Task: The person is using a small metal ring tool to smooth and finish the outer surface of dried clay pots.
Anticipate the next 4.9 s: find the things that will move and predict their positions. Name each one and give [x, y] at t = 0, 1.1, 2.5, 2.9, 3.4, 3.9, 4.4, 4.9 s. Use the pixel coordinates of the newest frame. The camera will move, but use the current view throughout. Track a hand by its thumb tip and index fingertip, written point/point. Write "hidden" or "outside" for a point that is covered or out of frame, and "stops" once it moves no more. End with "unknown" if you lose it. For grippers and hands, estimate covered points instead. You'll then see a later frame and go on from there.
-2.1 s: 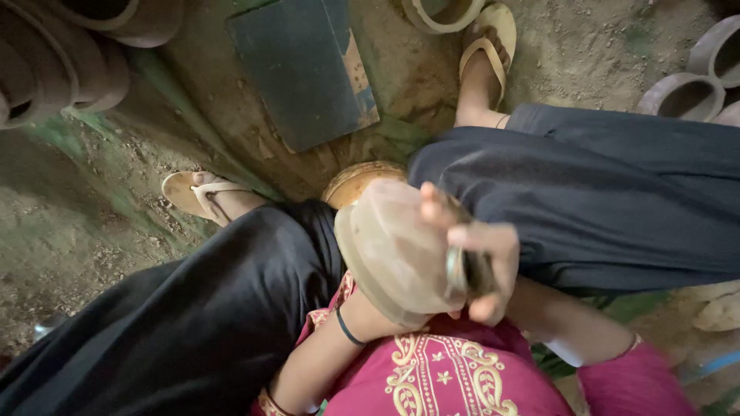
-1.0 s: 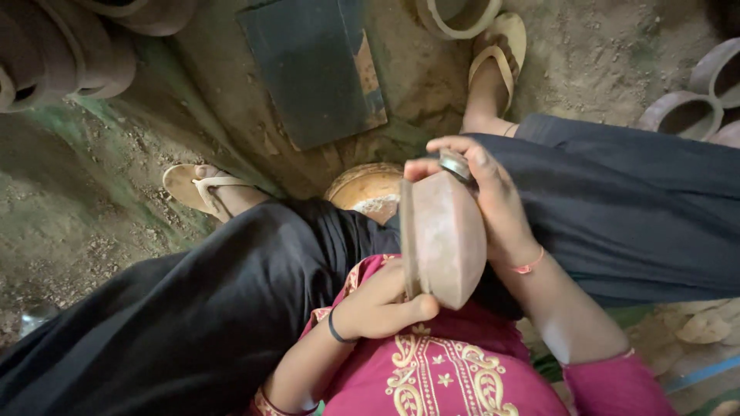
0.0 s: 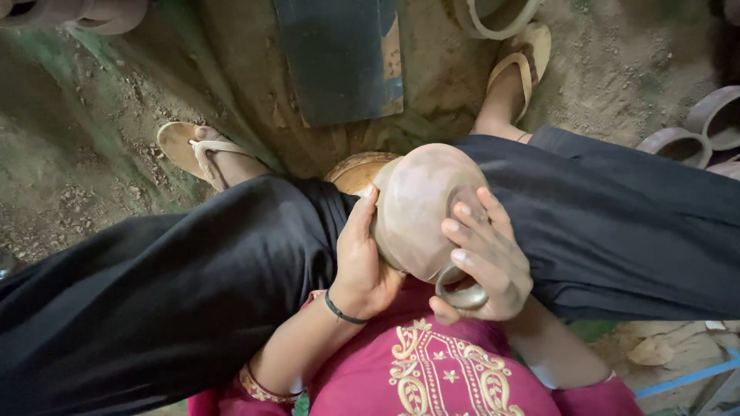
small clay pot: [428, 210] [435, 224] [427, 209] [427, 207] [420, 204] [387, 187] [398, 194] [406, 201]
metal ring tool: [462, 285] [478, 257] [429, 243] [421, 237] [420, 229] [417, 223] [453, 248] [435, 243]
left hand: [368, 190]/[407, 174] [382, 226]/[412, 213] [395, 215]/[418, 211] [392, 213]/[409, 224] [389, 217]/[406, 205] [386, 199]/[400, 206] [363, 187]/[377, 197] [363, 187]/[389, 200]
right hand: [429, 303]/[462, 252] [470, 288]/[476, 212] [395, 242]/[426, 201] [398, 236]/[418, 194] [402, 235]/[415, 190] [402, 234]/[406, 186] [422, 253]/[452, 204] [412, 242]/[435, 205]

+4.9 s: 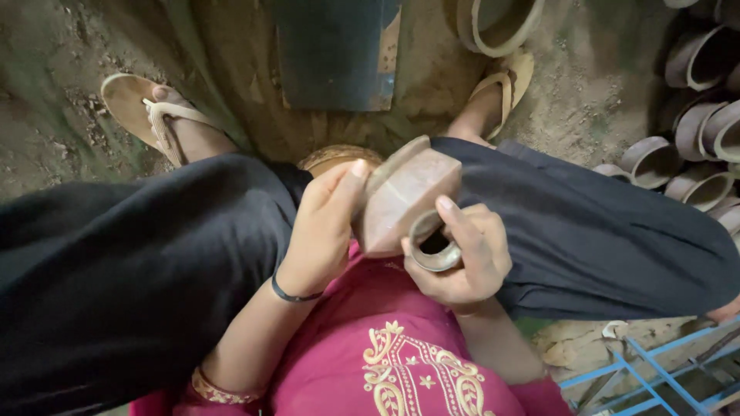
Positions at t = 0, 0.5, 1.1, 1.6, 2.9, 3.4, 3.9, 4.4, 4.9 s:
small clay pot: [407, 194] [425, 207] [452, 211] [430, 206] [406, 188] [406, 196] [392, 193] [419, 190] [452, 219]
metal ring tool: [436, 240] [451, 237] [593, 239] [438, 248] [413, 224] [426, 250] [428, 248] [424, 263] [485, 135]
left hand: [365, 173]/[388, 190] [372, 178]/[403, 190] [448, 262]/[417, 259] [398, 222]/[397, 250] [374, 176]/[379, 205] [347, 166]/[361, 203] [332, 154]/[372, 166] [343, 155]/[397, 147] [401, 262]/[392, 264]
right hand: [407, 237]/[446, 201] [414, 241]/[459, 194] [497, 229]/[578, 190] [401, 249]/[454, 203] [388, 224]/[420, 188] [393, 253]/[445, 207] [402, 247]/[437, 215] [390, 257]/[441, 239] [531, 153]/[500, 123]

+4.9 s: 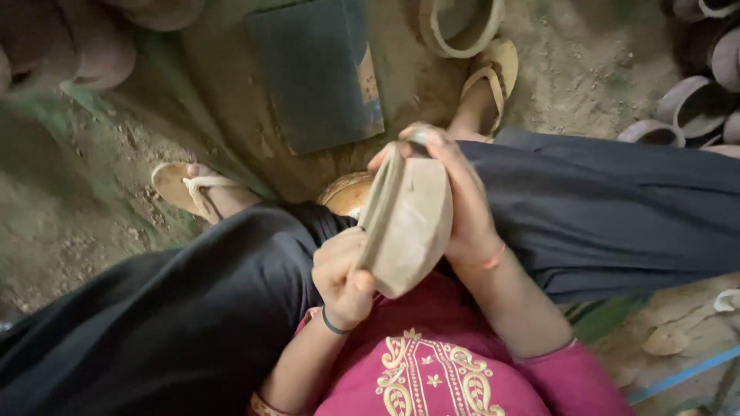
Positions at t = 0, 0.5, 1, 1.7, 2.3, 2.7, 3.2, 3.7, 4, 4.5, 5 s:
small clay pot: [405, 220] [390, 204] [413, 217] [376, 202] [393, 199] [390, 209] [376, 203] [373, 210] [370, 211] [380, 217] [374, 220]
metal ring tool: [416, 139] [414, 270] [425, 144] [411, 251] [478, 176] [476, 250] [445, 245] [424, 242] [423, 240] [440, 239] [438, 229]
left hand: [359, 267]/[370, 272] [341, 200]/[372, 179] [414, 262]/[415, 261] [376, 265]/[404, 220] [411, 243]/[413, 230] [422, 266]/[414, 228] [381, 277]/[407, 218] [380, 294]/[407, 229] [380, 288]/[406, 232] [430, 278]/[411, 250] [434, 276]/[410, 254]
right hand: [456, 144]/[432, 123] [400, 263]/[421, 223] [432, 139]/[407, 132] [383, 261]/[416, 214] [519, 210]/[466, 151] [509, 291]/[479, 206] [408, 260]/[444, 217] [399, 244]/[420, 212] [399, 251]/[406, 216] [422, 260]/[419, 222] [417, 253]/[414, 216]

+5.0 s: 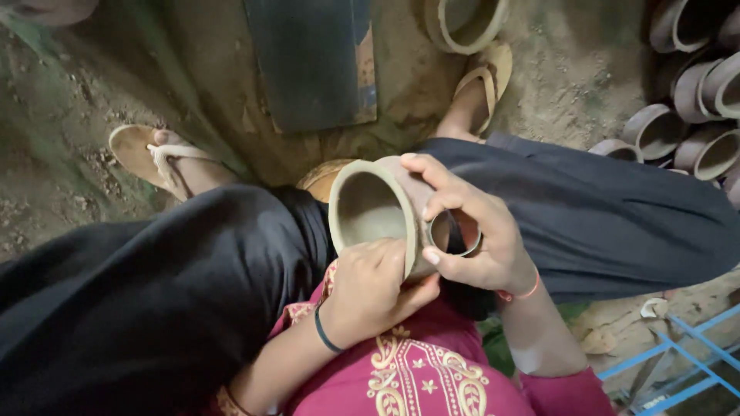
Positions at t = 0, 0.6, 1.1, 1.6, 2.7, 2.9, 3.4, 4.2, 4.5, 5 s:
small clay pot: [384, 217] [393, 212] [407, 230] [403, 220] [400, 210] [396, 213] [408, 210] [412, 229] [423, 213] [409, 206]
metal ring tool: [454, 231] [463, 219] [412, 170] [455, 235] [409, 245] [416, 243] [411, 249] [456, 175] [474, 154] [412, 241]
left hand: [438, 278]/[418, 254] [428, 268]/[408, 249] [403, 249]/[410, 250] [364, 216]/[410, 217] [388, 225]/[413, 221] [392, 227]/[408, 241] [374, 234]/[419, 234] [391, 263]/[402, 270] [406, 251]/[388, 262] [381, 228]/[391, 246]
right hand: [429, 254]/[430, 215] [421, 237]/[434, 198] [433, 165]/[414, 162] [445, 272]/[527, 205] [381, 265]/[406, 208] [401, 264]/[411, 203] [380, 280]/[407, 204] [419, 190]/[423, 154] [498, 161]/[461, 137] [382, 255]/[411, 201]

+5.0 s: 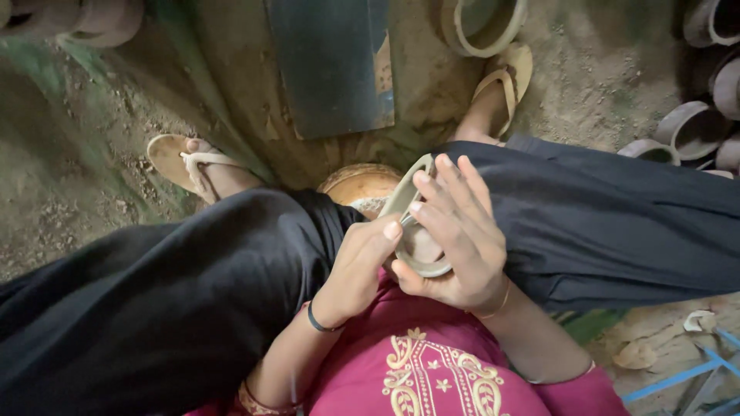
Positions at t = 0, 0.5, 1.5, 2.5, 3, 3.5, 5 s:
small clay pot: [422, 208] [413, 213] [389, 148] [418, 198] [405, 159] [367, 199] [354, 161]
metal ring tool: [423, 243] [484, 234] hidden hidden hidden hidden hidden
left hand: [394, 229]/[404, 247] [367, 238]/[421, 240] unknown
right hand: [393, 256]/[422, 203] [466, 261]/[465, 197] [460, 120]/[408, 134] [411, 137]/[367, 169] [364, 177]/[333, 200] [385, 130]/[350, 137] [365, 100]/[345, 105]

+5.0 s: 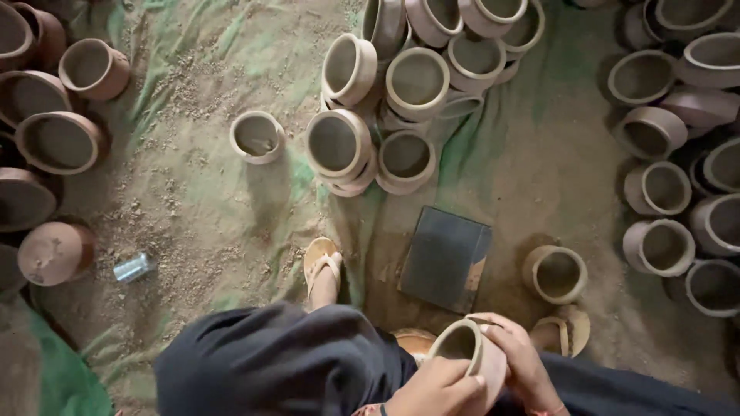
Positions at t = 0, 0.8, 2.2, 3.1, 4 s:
small clay pot: [468, 361] [465, 353] [478, 357] [466, 357] [480, 386]
metal ring tool: hidden [477, 321] [486, 309] [487, 315] hidden
left hand: [479, 381]/[481, 373] [457, 324]/[482, 340] [484, 375]/[484, 380] [473, 355]/[468, 373] [480, 414]/[463, 415]
right hand: [486, 326]/[468, 322] [475, 342]/[477, 317] [491, 312]/[472, 313] [478, 323]/[474, 311] [485, 338]/[470, 342]

